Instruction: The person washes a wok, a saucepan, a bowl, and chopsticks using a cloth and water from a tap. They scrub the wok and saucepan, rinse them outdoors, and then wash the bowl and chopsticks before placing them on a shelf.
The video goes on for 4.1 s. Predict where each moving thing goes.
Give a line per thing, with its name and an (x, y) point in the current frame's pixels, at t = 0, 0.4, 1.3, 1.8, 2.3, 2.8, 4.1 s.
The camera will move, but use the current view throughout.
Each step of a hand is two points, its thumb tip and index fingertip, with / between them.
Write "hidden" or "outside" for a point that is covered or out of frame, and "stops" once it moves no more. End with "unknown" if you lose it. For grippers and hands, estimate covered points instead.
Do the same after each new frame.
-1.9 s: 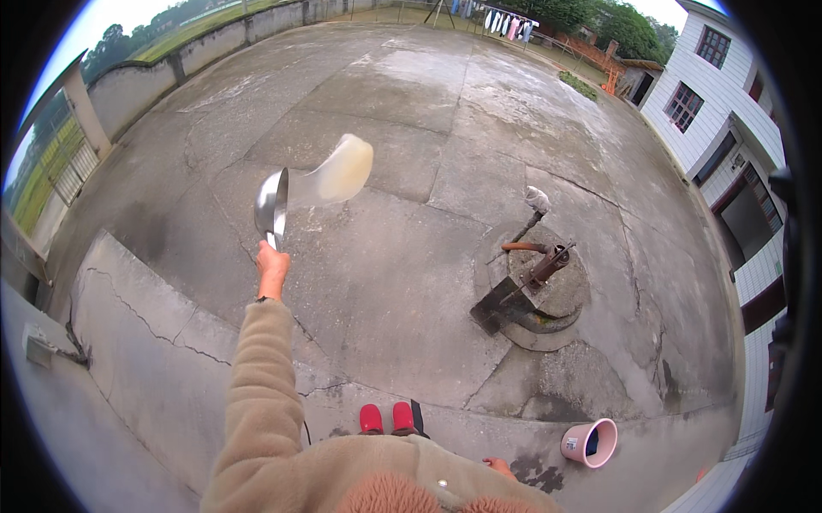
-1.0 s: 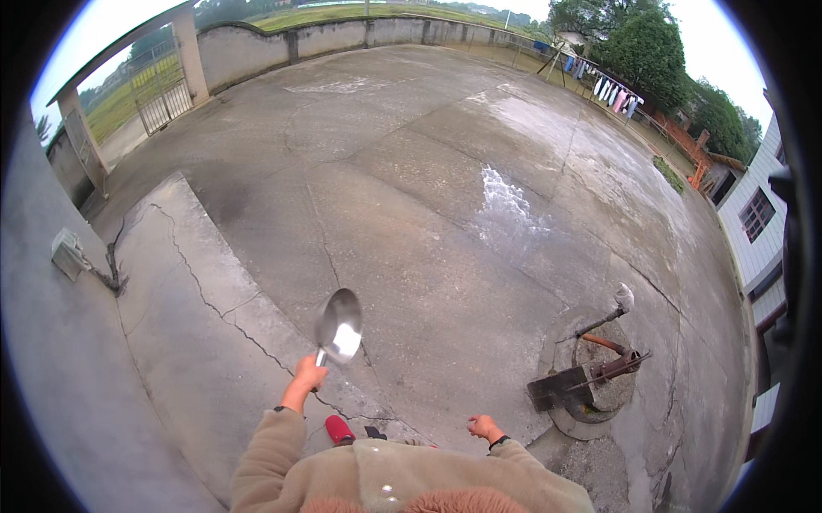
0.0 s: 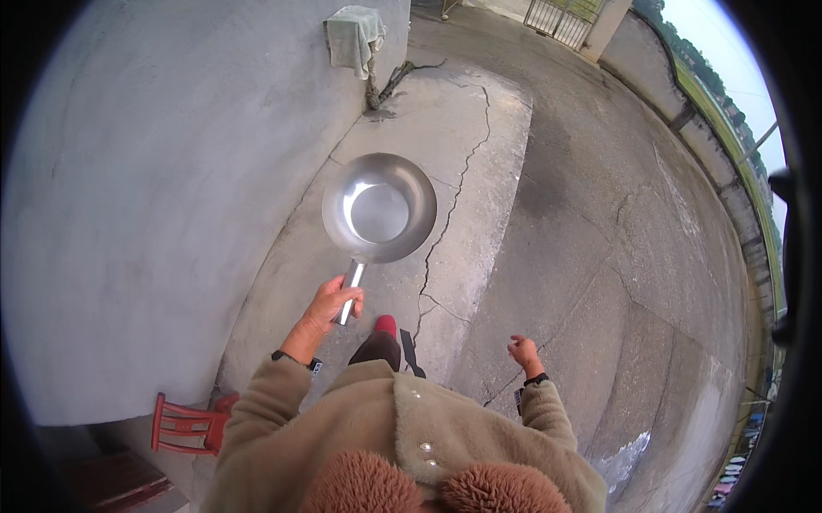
steel saucepan with handle: (379, 209) (343, 174) (393, 78) (396, 68) (396, 56) stops
left hand: (360, 290)/(357, 287) (343, 223)/(337, 220) (389, 99)/(385, 101) (399, 83)/(397, 86) (413, 67)/(412, 71) stops
right hand: (508, 349)/(510, 341) (504, 268)/(505, 265) (436, 51)/(433, 50) (392, 37)/(391, 36) (383, 39)/(379, 40) (381, 39)/(376, 39) (379, 44)/(371, 44)

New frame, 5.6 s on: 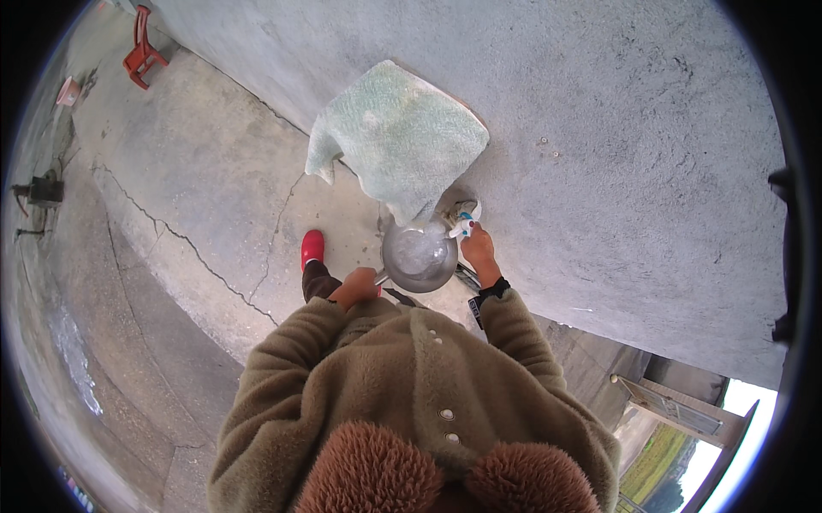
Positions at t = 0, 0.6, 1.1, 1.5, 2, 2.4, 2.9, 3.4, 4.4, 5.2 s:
steel saucepan with handle: (419, 255) (420, 256) (420, 256) (422, 255) (421, 256) (421, 258) (423, 261) (349, 257) (102, 224) (57, 185)
white and blue tap handle: hidden (466, 221) (466, 222) (467, 222) (465, 222) (463, 223) (462, 223) (425, 222) hidden hidden
left hand: (373, 287)/(372, 282) (376, 287)/(373, 282) (375, 286)/(374, 281) (375, 285)/(374, 281) (375, 286)/(374, 282) (374, 287)/(374, 283) (376, 291)/(378, 283) (312, 300)/(312, 295) (117, 256)/(116, 260) (67, 185)/(67, 188)

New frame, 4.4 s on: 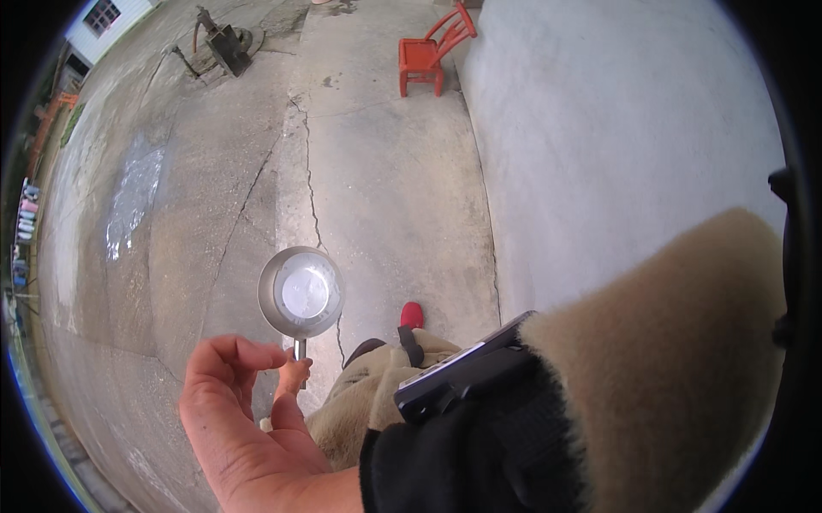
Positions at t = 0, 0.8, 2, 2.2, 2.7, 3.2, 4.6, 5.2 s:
steel saucepan with handle: (302, 292) (255, 117) outside outside outside outside (684, 81) (714, 118)
left hand: (308, 359)/(302, 355) (270, 149)/(267, 151) outside outside outside outside (673, 72)/(673, 71) (705, 108)/(705, 107)
right hand: (327, 393)/(314, 375) (454, 121)/(460, 124) (438, 20)/(440, 24) (457, 9)/(460, 12) (501, 8)/(502, 11) (527, 18)/(525, 17) (690, 127)/(690, 130) (702, 142)/(701, 142)

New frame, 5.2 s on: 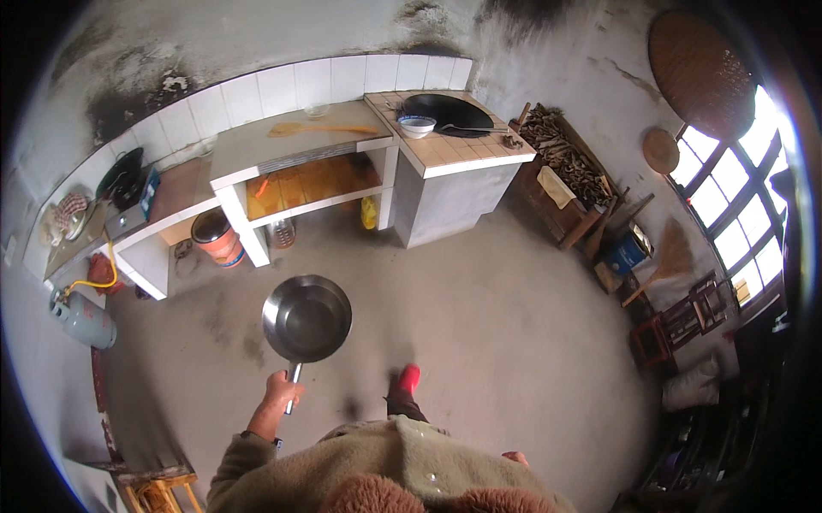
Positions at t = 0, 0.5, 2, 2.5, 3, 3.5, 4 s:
steel saucepan with handle: (307, 319) (335, 192) (402, 109) (423, 103) (430, 108) stops
blue-and-white patterned bowl: (416, 123) (416, 123) (444, 117) (445, 115) (452, 111) (457, 93) (457, 93)
left hand: (302, 388)/(293, 384) (335, 248)/(327, 247) (412, 137)/(406, 136) (421, 126)/(416, 127) (422, 127)/(416, 129) (425, 128)/(421, 130) (422, 122)/(418, 124)
right hand: (498, 454)/(497, 453) (476, 212)/(473, 213) (448, 140)/(444, 139) (447, 141)/(444, 140) (452, 142)/(452, 145) (422, 133)/(419, 130) (435, 135)/(431, 130)

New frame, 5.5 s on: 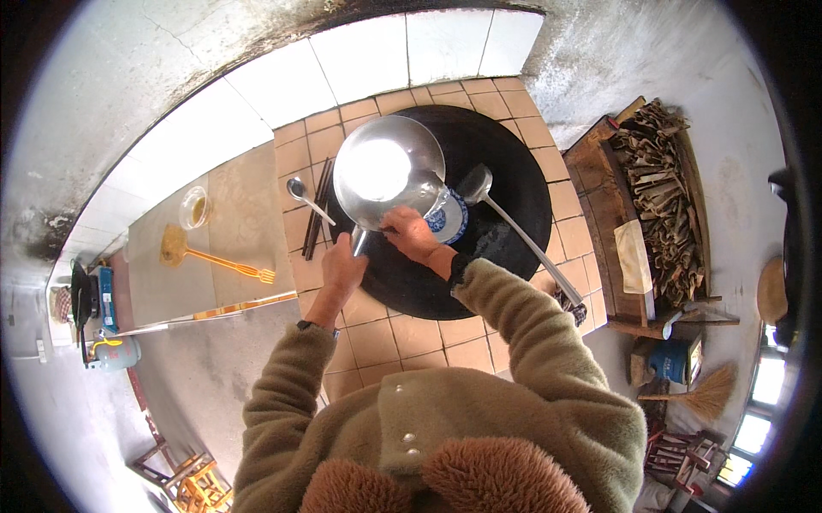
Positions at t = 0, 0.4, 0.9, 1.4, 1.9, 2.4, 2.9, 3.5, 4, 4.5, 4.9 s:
steel saucepan with handle: (389, 173) (399, 171) (280, 138) (239, 210) stops
blue-and-white patterned bowl: (444, 218) (422, 216) (432, 214) (437, 215) (428, 205) (422, 215) (420, 170) (406, 193) (381, 197) (333, 324) (323, 323)
white bowl with red flowers: hidden hidden hidden hidden hidden hidden (416, 217) (416, 217) (416, 217) (416, 209) (398, 199)
left hand: (359, 255)/(350, 246) (347, 242)/(341, 234) (286, 215)/(277, 217) (262, 258)/(258, 262) (344, 229)/(329, 202) (428, 249)/(431, 233) (404, 199)/(405, 184) (397, 181)/(395, 177) (372, 224)/(366, 214) (321, 340)/(323, 339) (395, 279)/(372, 233)
right hand: (390, 234)/(384, 222) (440, 217)/(435, 206) (458, 230)/(474, 222) (468, 225)/(473, 221) (460, 221)/(460, 207) (458, 224)/(456, 212) (436, 191)/(436, 193) (433, 184)/(420, 170) (460, 188)/(460, 194) (442, 226)/(444, 220) (432, 220)/(430, 211)

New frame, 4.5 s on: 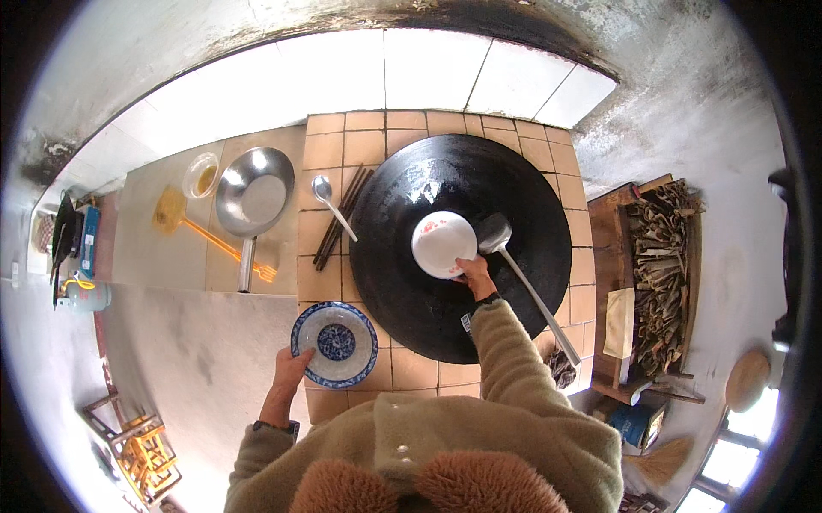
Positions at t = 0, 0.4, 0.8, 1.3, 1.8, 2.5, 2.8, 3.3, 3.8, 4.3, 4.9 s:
blue-and-white patterned bowl: (334, 345) (355, 371) stops
white bowl with red flowers: (444, 245) (438, 240) (446, 257) (464, 245) (454, 247) (368, 282) (329, 346) (333, 347) (343, 344) stops
long metal spatula: (523, 278) (523, 278) (523, 278) (523, 278) (512, 276) (497, 272) (498, 272) (521, 357) (512, 373) (512, 371) (506, 367)
metal spoon: (331, 204) (331, 204) (331, 204) (331, 204) (331, 204) (331, 204) (331, 204) (331, 204) (329, 202) (327, 199) (430, 219)
bunch of dark chopsticks: (342, 218) (342, 218) (342, 218) (342, 218) (342, 218) (342, 218) (342, 218) (342, 218) (348, 199) (346, 207) (439, 228)
left hand: (312, 350)/(313, 349) (409, 314)/(399, 264) (452, 297)/(466, 268) (428, 245)/(424, 235) (441, 224)/(442, 221) (335, 273)/(334, 258) (297, 342)/(299, 338) (303, 337)/(289, 335) (347, 216)/(336, 218) (338, 231)/(334, 226) (431, 252)/(421, 255)
right hand: (455, 259)/(458, 253) (452, 255)/(451, 244) (474, 253)/(462, 254) (464, 254)/(461, 251) (463, 232)/(455, 214) (501, 284)/(510, 263) (516, 296)/(517, 282) (533, 390)/(539, 376) (521, 406)/(525, 394) (520, 407)/(524, 396) (505, 292)/(493, 288)

